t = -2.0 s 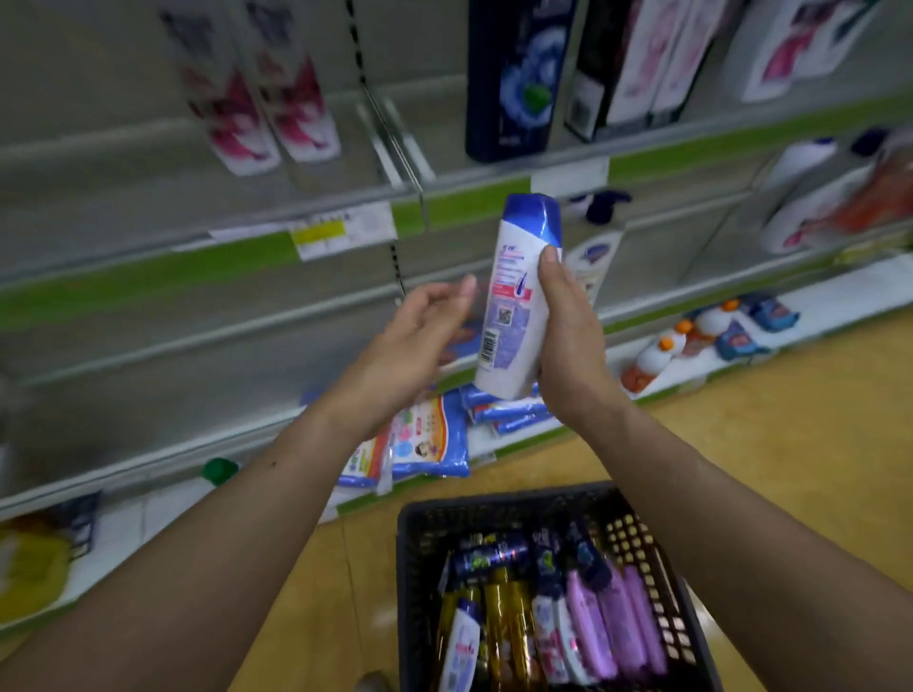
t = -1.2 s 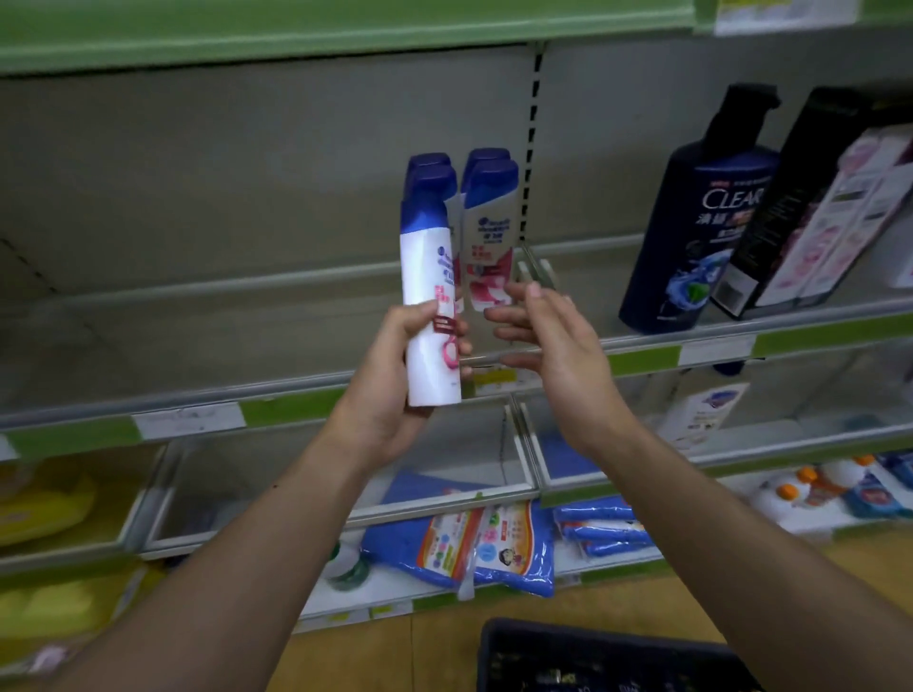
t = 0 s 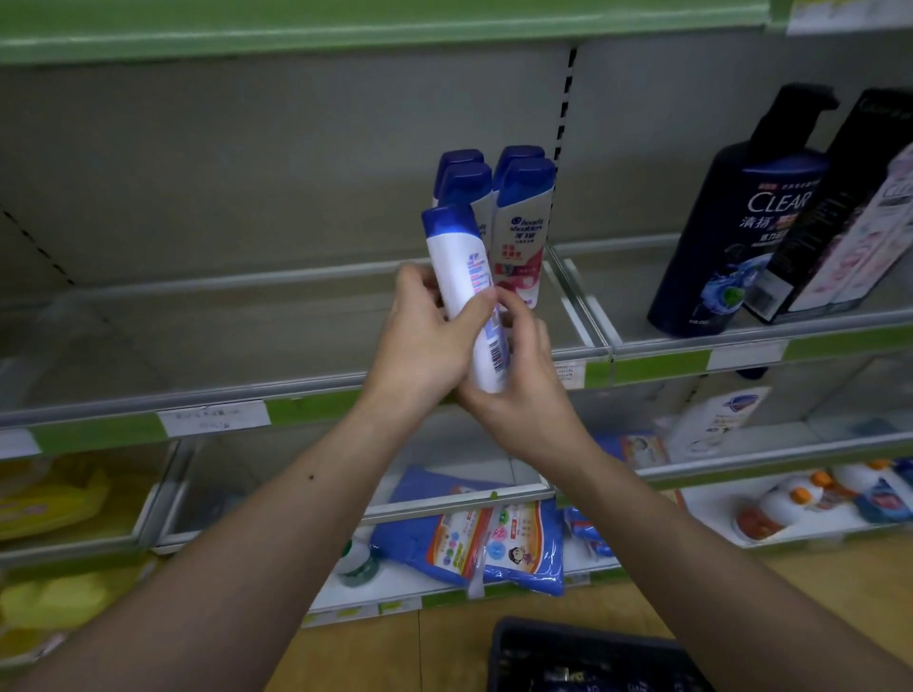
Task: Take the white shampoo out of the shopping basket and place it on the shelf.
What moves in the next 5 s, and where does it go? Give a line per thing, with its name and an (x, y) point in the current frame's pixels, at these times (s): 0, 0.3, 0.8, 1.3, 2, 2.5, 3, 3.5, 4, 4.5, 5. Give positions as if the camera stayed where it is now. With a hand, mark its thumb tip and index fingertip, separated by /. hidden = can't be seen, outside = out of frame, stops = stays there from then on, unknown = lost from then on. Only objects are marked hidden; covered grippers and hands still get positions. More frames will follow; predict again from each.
white shampoo bottle with blue cap: (469, 297) (507, 278) (530, 256) stops
white shampoo bottle with blue cap: outside outside outside outside outside outside outside outside outside (610, 654) (625, 489)
left hand: (494, 286)/(451, 276) (502, 273)/(480, 250) (508, 265)/(500, 241) (511, 282)/(506, 262) (556, 395)/(572, 409) (599, 644)/(604, 659) outside outside outside (623, 665)/(605, 643) (588, 482)/(607, 483)
right hand: (443, 374)/(487, 289) (463, 326)/(480, 287) (507, 303)/(536, 267) (509, 298)/(536, 265) (628, 374)/(613, 410) (676, 649)/(662, 666) outside outside outside (651, 652)/(633, 651) (594, 469)/(621, 453)

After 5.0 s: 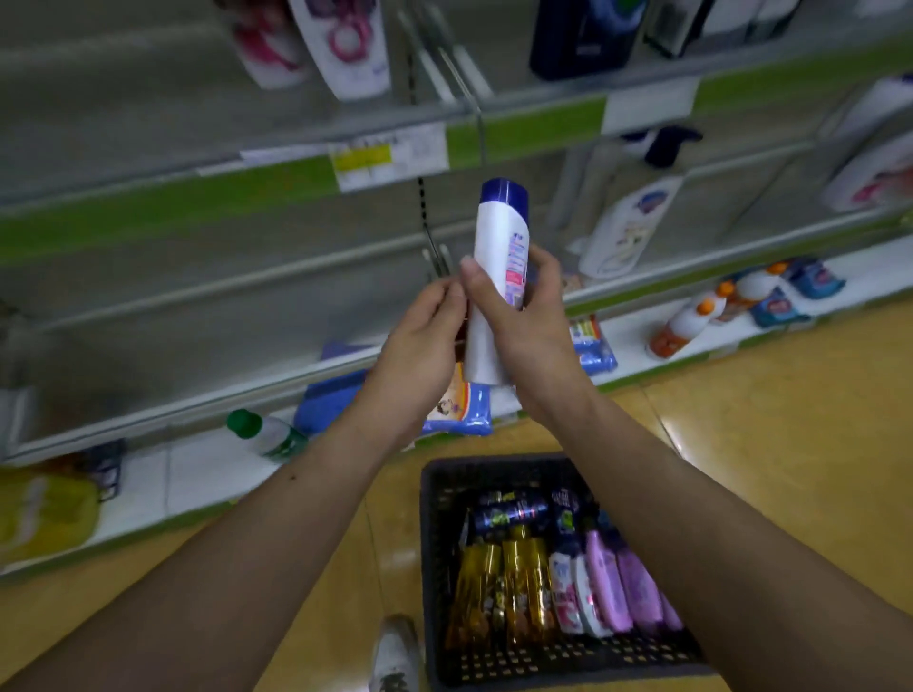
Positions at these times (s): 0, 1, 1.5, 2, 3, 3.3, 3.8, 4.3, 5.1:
white shampoo bottle with blue cap: (498, 281) (347, 161) (289, 92) outside outside outside (265, 8) stops
left hand: (460, 285)/(487, 288) (297, 11)/(306, 57) outside outside (247, 41)/outside (238, 47)/outside (205, 6)/(244, 47) (486, 383)/(501, 407) (558, 563)/(553, 561)
right hand: (466, 269)/(503, 253) (382, 70)/(256, 140) (245, 38)/(235, 62) (219, 9)/outside (257, 42)/(277, 49) (245, 33)/(272, 50) (336, 39)/(338, 108) (561, 372)/(555, 413) (574, 568)/(579, 562)

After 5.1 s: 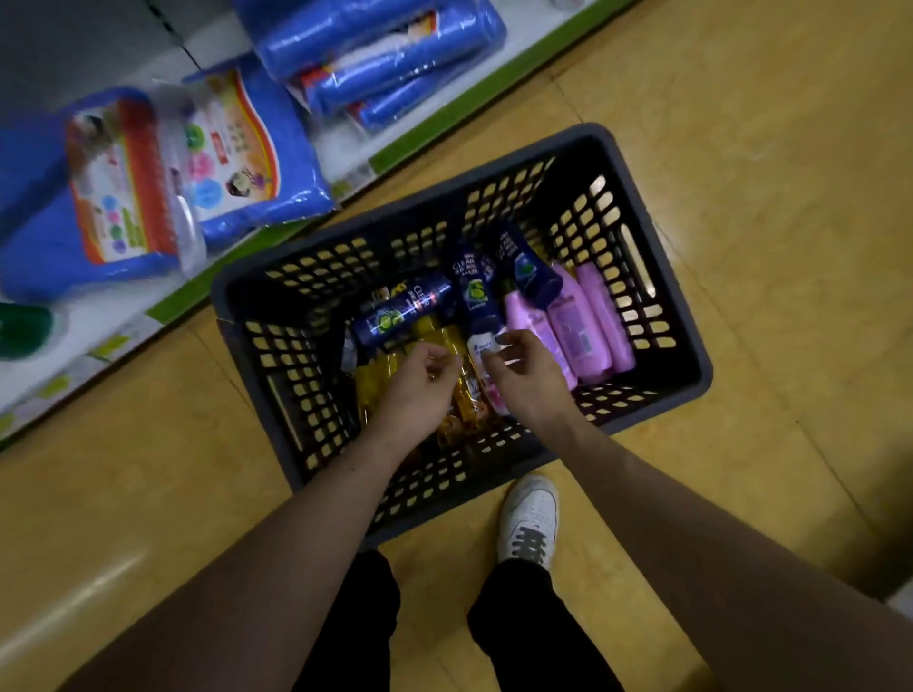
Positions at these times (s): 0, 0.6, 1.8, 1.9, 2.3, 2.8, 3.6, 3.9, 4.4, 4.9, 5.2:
white shampoo bottle with blue cap: (509, 356) (511, 345) (494, 333) (493, 307) (461, 138) hidden hidden hidden hidden hidden hidden
left hand: (460, 351)/(455, 351) (486, 361)/(473, 345) (471, 321)/(486, 345) (469, 297)/(481, 317) (473, 169)/(434, 126) unknown
right hand: (484, 350)/(491, 340) (483, 378)/(521, 331) (479, 308)/(471, 323) (495, 271)/(468, 293) (499, 72)/(425, 115) unknown

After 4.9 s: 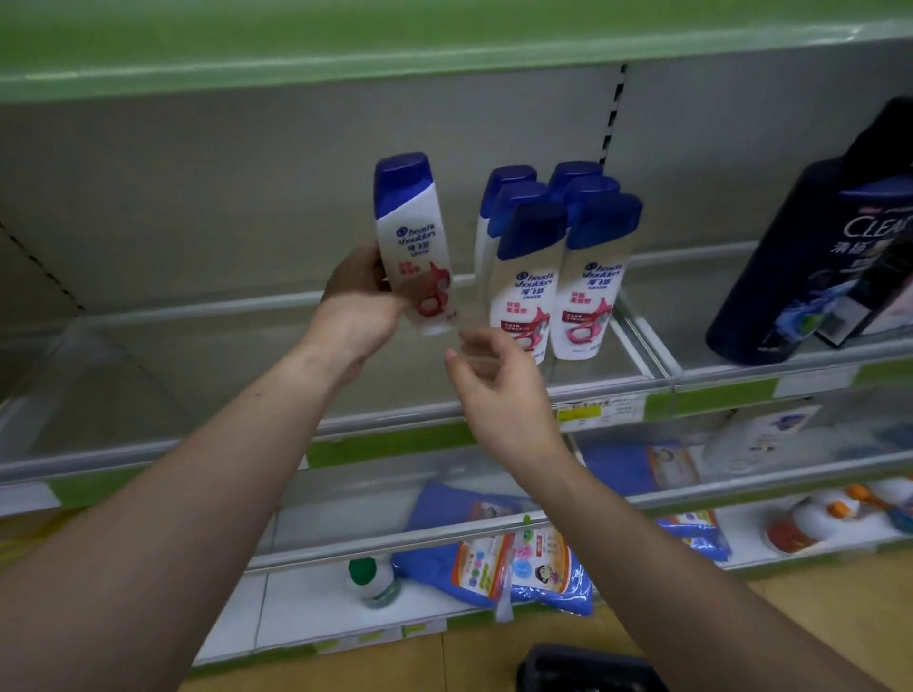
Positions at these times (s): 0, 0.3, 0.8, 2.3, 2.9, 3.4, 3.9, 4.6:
white shampoo bottle with blue cap: (415, 244) (442, 249) (438, 238) stops
white shampoo bottle with blue cap: outside outside outside outside outside outside outside (675, 611)
left hand: (435, 289)/(425, 261) (460, 283)/(447, 259) (445, 291)/(393, 244) outside outside outside outside (641, 607)/(631, 563)
right hand: (448, 347)/(451, 332) (450, 354)/(446, 360) (465, 349)/(455, 360) outside outside outside outside (654, 585)/(646, 556)

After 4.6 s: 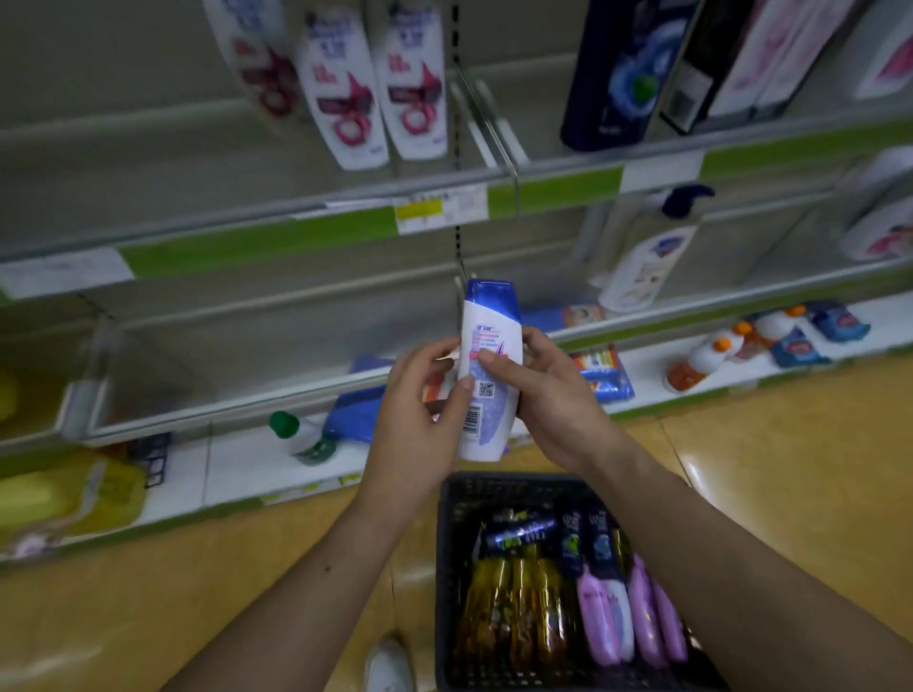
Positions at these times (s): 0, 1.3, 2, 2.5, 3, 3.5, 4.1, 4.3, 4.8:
white shampoo bottle with blue cap: (488, 371) (219, 231) (194, 39) (236, 35) (238, 23) (231, 25) hidden hidden hidden
left hand: (466, 376)/(460, 343) (215, 240)/(263, 222) (242, 112)/(210, 64) (279, 99)/(235, 60) (276, 91)/(229, 54) (234, 104)/(211, 97) (479, 424)/(484, 442) (521, 491)/(528, 506) (561, 560)/(560, 558)
right hand: (479, 358)/(484, 343) (261, 255)/(280, 239) (231, 110)/(264, 84) (245, 141)/(263, 93) (252, 130)/(265, 85) (278, 126)/(277, 114) (524, 405)/(523, 444) (585, 477)/(583, 513) (593, 567)/(596, 563)

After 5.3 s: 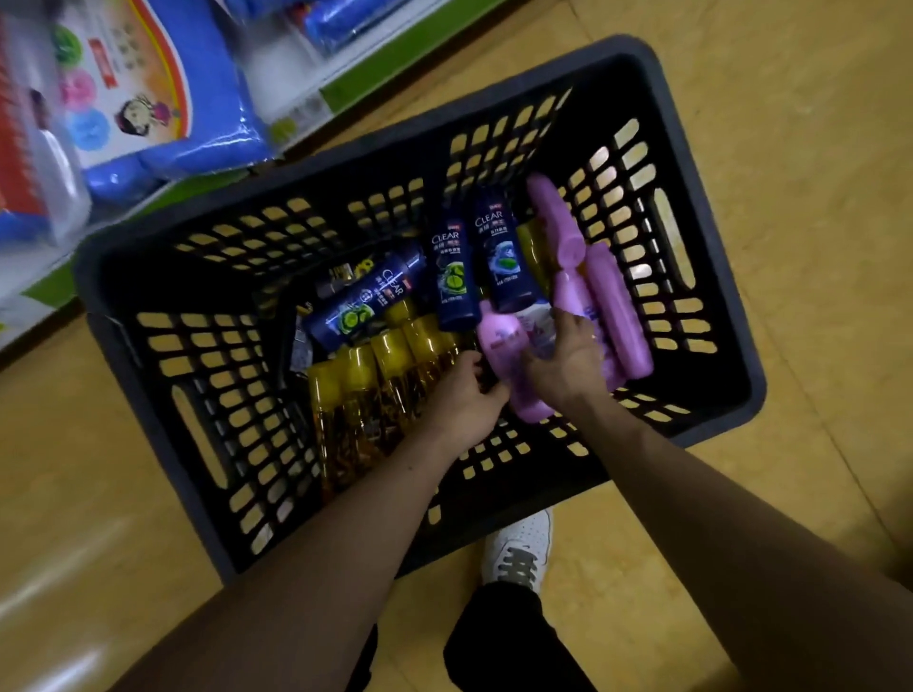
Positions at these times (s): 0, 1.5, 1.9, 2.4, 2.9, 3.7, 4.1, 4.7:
white shampoo bottle with blue cap: (539, 331) (490, 326) (472, 303) hidden hidden hidden hidden hidden
pink shampoo bottle: (511, 362) (407, 380) (407, 414) (407, 414) (407, 414) hidden hidden hidden
left hand: (514, 373)/(492, 351) (414, 383)/(392, 362) (390, 278)/(402, 286) outside/(210, 211) unknown
right hand: (526, 358)/(547, 320) (484, 293)/(465, 306) (477, 220)/(422, 271) (290, 3)/(185, 120) unknown

